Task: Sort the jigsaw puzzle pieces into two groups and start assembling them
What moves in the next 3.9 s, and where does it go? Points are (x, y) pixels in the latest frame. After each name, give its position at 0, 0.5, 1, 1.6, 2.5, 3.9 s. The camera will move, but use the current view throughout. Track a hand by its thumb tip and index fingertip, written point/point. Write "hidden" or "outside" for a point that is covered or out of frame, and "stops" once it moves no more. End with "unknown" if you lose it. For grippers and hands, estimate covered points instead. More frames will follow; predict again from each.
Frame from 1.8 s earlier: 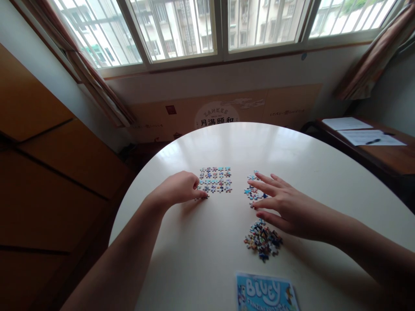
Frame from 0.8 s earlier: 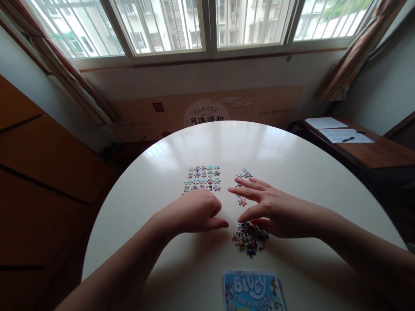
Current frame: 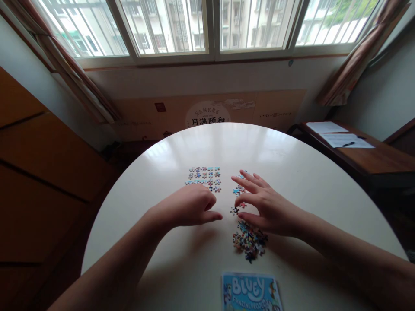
dark multicolored puzzle piece: (234, 211) (225, 213) (203, 200) stops
left hand: (219, 219)/(201, 215) (225, 220)/(225, 215) (198, 204)/(205, 203) (194, 188)/(196, 190) (181, 192)/(175, 194) (188, 201)/(168, 204)
right hand: (241, 216)/(238, 211) (250, 194)/(245, 195) (250, 196)/(244, 197) (250, 197)/(243, 199) (249, 199)/(243, 201) (249, 201)/(242, 202)

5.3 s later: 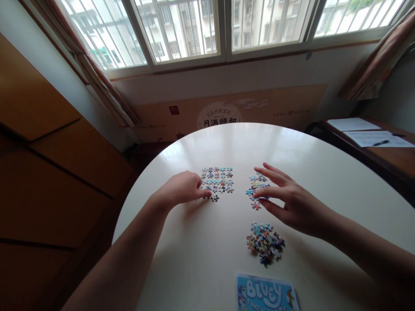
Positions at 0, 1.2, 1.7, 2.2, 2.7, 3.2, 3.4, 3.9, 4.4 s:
left hand: (212, 195)/(195, 196) (218, 203)/(201, 200) (212, 201)/(216, 198) (210, 200)/(217, 198) (218, 197)/(214, 197) (234, 217)/(230, 217) stops
right hand: (263, 202)/(256, 203) (263, 202)/(255, 203) (263, 201)/(256, 203) (263, 203)/(256, 204) (264, 209)/(259, 213) (269, 232)/(256, 230) (266, 229)/(257, 227) (260, 225)/(258, 225) (266, 230)/(256, 228)

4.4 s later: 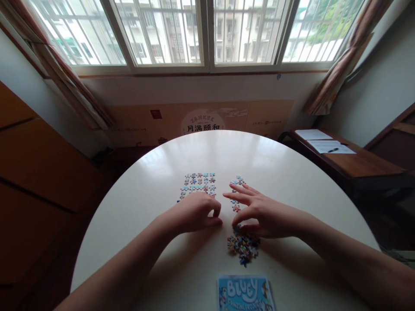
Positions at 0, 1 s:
light blue puzzle piece: (237, 228) (247, 215)
left hand: (217, 223)/(213, 223) (226, 224)/(236, 234)
right hand: (246, 232)/(237, 231) (249, 207)/(247, 208)

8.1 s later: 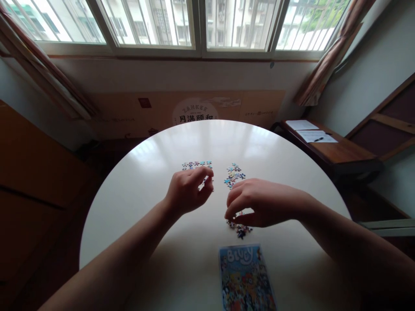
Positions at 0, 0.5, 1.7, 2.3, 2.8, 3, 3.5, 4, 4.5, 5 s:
left hand: (207, 179)/(212, 182) (219, 202)/(222, 204) (228, 227)/(235, 218) (229, 223)/(235, 222) (230, 196)/(233, 192) (230, 199)/(230, 200) (229, 201)/(230, 201) (226, 209)/(229, 209) (227, 212)/(229, 211) (228, 215)/(229, 214)
right hand: (238, 220)/(231, 226) (248, 192)/(242, 193) (248, 183)/(243, 186) (248, 185)/(245, 188) (252, 209)/(247, 213) (250, 214)/(244, 215) (248, 217)/(246, 218) (250, 222)/(248, 221) (256, 197)/(255, 196) (256, 228)/(246, 227)

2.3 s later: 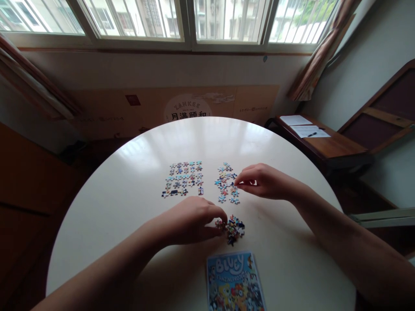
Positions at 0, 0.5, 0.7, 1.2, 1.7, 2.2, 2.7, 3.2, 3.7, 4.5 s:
dark blue tipped puzzle piece: hidden hidden hidden hidden hidden (241, 231) (241, 230) (252, 237) (246, 202) hidden
left hand: (219, 230)/(225, 229) (220, 200)/(224, 195) (220, 204)/(220, 204) (219, 206)/(221, 206) (216, 215)/(219, 214) (217, 218)/(219, 216) (218, 221)/(219, 220) (229, 235)/(234, 233) (224, 226)/(230, 226) (217, 210)/(219, 215)
right hand: (239, 188)/(236, 191) (243, 214)/(238, 218) (241, 219)/(234, 221) (239, 222)/(237, 223) (241, 227)/(239, 226) (248, 200)/(247, 199) (248, 235)/(237, 233) (258, 236)/(253, 236) (245, 185)/(238, 185) (241, 239)/(239, 237)

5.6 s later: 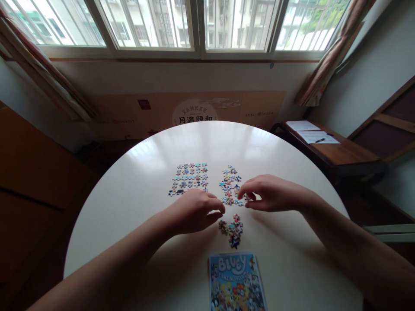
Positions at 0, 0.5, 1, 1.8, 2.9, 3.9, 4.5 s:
yellowish puzzle piece: hidden (224, 228) (225, 228) (222, 208) hidden hidden hidden
dark blue puzzle piece: (235, 243) (235, 243) (235, 243) (235, 243) (249, 244) (259, 242) (259, 242)
orange patterned puzzle piece: hidden hidden hidden hidden (238, 234) (236, 235) (226, 232)
left hand: (220, 214)/(223, 218) (215, 222)/(225, 223) (214, 228)/(225, 229) (213, 210)/(219, 208) (219, 218)/(220, 220) (220, 231)/(237, 244) (211, 225)/(228, 239)
right hand: (250, 207)/(241, 205) (244, 239)/(239, 237) (245, 231)/(240, 232) (252, 204)/(246, 206) (268, 248)/(260, 261) (260, 224)/(252, 234) (243, 214)/(239, 219)

